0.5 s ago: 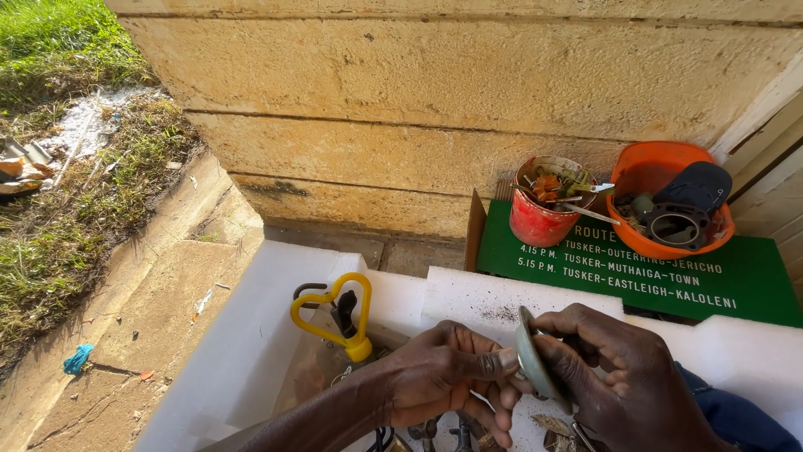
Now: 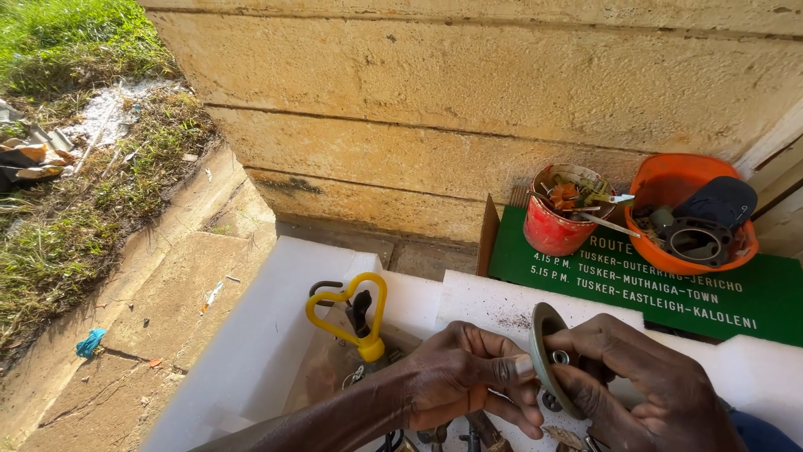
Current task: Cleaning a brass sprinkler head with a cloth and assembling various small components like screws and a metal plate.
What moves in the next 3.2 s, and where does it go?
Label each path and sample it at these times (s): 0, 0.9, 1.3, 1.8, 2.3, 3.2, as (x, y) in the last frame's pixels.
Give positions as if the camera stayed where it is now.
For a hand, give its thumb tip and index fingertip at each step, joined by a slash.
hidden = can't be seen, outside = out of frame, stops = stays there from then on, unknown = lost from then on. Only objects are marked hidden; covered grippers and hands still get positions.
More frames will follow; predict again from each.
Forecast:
round grey metal plate with center fitting: (552, 362) (547, 364) (533, 333) (520, 334) (551, 344) (551, 348)
left hand: (530, 362)/(534, 385) (525, 313)/(560, 377) (523, 296)/(550, 337) (507, 287)/(539, 328) (551, 301)/(564, 349) (520, 336)/(535, 368)
right hand: (565, 375)/(549, 341) (547, 374)/(537, 346) (535, 344)/(522, 295) (532, 344)/(520, 303) (558, 352)/(548, 311) (562, 359)/(560, 336)

